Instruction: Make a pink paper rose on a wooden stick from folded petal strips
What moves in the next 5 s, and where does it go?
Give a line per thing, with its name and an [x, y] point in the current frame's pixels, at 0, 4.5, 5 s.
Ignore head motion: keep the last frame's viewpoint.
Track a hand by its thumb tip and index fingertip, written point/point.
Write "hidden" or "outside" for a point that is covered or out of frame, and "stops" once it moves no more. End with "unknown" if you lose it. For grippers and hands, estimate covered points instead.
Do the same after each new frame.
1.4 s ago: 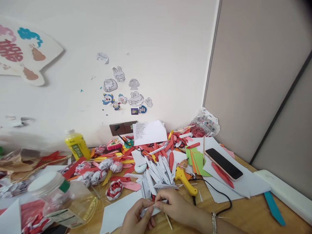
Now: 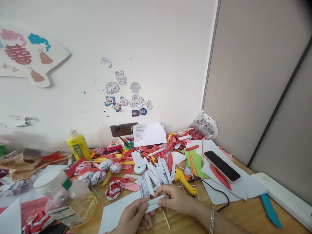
folded white paper strip: [154, 203] [147, 210] [149, 202]
right hand: [157, 201]/[155, 199] [159, 210]/[165, 217] [162, 195]/[168, 205]

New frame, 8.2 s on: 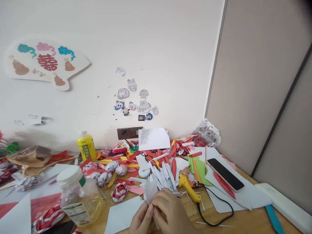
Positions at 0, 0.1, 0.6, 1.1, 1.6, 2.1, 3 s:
white rectangular paper sheet: [152, 194] [150, 195] [160, 211] [161, 215] [161, 214] [160, 216] [166, 201]
left hand: [154, 205]/[159, 203] [152, 201]/[157, 200] [167, 219]/[165, 213] [165, 212]/[165, 222] [165, 211]/[165, 222] [165, 210]/[164, 223] [164, 210]/[163, 223]
right hand: [156, 210]/[153, 215] [157, 207]/[153, 210] [158, 199]/[158, 194] [157, 198]/[159, 197] [158, 196]/[158, 200] [158, 197]/[160, 201] [168, 183]/[168, 189]

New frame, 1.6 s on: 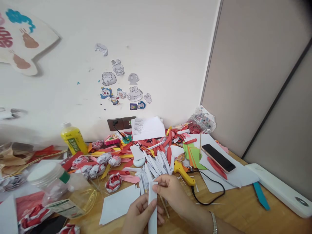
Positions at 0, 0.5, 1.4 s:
white rectangular paper sheet: [153, 205] [152, 207] [158, 191]
right hand: [151, 185]/[152, 188] [152, 185]/[154, 189] [162, 172]/[162, 176]

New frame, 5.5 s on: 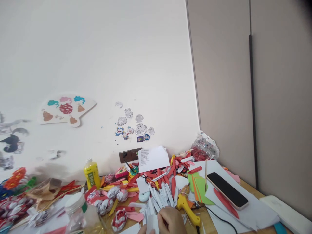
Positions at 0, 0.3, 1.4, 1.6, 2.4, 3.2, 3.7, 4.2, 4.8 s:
white rectangular paper sheet: [153, 225] [151, 213] [154, 186] [157, 187] [159, 174] [167, 172] [185, 180] [182, 175] [177, 171]
right hand: [161, 215]/[163, 226] [158, 198]/[160, 209] [158, 178]/[151, 172] [158, 176]/[154, 175] [160, 161]/[159, 164] [166, 159]/[166, 164] [179, 164]/[184, 171] [179, 160]/[183, 166] [176, 158]/[177, 165]

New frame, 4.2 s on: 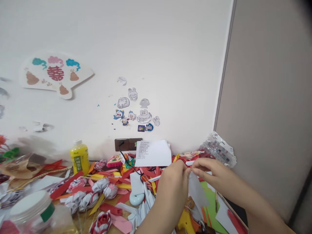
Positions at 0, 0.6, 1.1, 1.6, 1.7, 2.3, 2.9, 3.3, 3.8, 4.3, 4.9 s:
white rectangular paper sheet: [197, 192] [190, 185] [182, 148] [186, 145] [186, 144] [185, 143] [182, 145] [180, 145] [176, 158] [177, 173] [178, 179]
left hand: [186, 168]/[186, 179] [180, 170]/[185, 180] [179, 156]/[177, 162] [189, 162]/[183, 169] [188, 163]/[184, 171] [187, 162]/[186, 181] [182, 161]/[182, 179] [181, 160]/[182, 180] [171, 154]/[172, 175] [178, 158]/[176, 168] [179, 162]/[174, 177]
right hand: [193, 168]/[198, 178] [189, 164]/[189, 175] [190, 166]/[176, 166] [189, 163]/[189, 161] [189, 162]/[188, 158] [186, 160]/[184, 156] [187, 159]/[182, 152] [187, 161]/[183, 152] [188, 171]/[179, 160] [187, 155]/[179, 153] [179, 164]/[180, 162]

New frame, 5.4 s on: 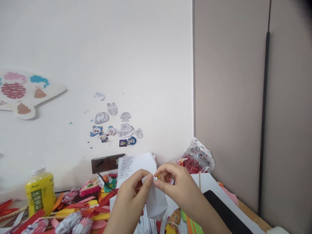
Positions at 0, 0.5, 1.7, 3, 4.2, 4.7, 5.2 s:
white rectangular paper sheet: [156, 198] [157, 202] [153, 184] [153, 160] [148, 165] [150, 163] [152, 159]
left hand: [154, 174]/[156, 183] [154, 175]/[157, 182] [150, 177]/[149, 190] [155, 170]/[151, 186] [160, 179]/[158, 181] [159, 181]/[157, 178] [161, 174]/[157, 179]
right hand: [156, 181]/[155, 180] [157, 180]/[159, 185] [157, 173]/[153, 178] [156, 178]/[156, 183] [157, 175]/[155, 176] [158, 173]/[157, 168] [159, 173]/[156, 169]

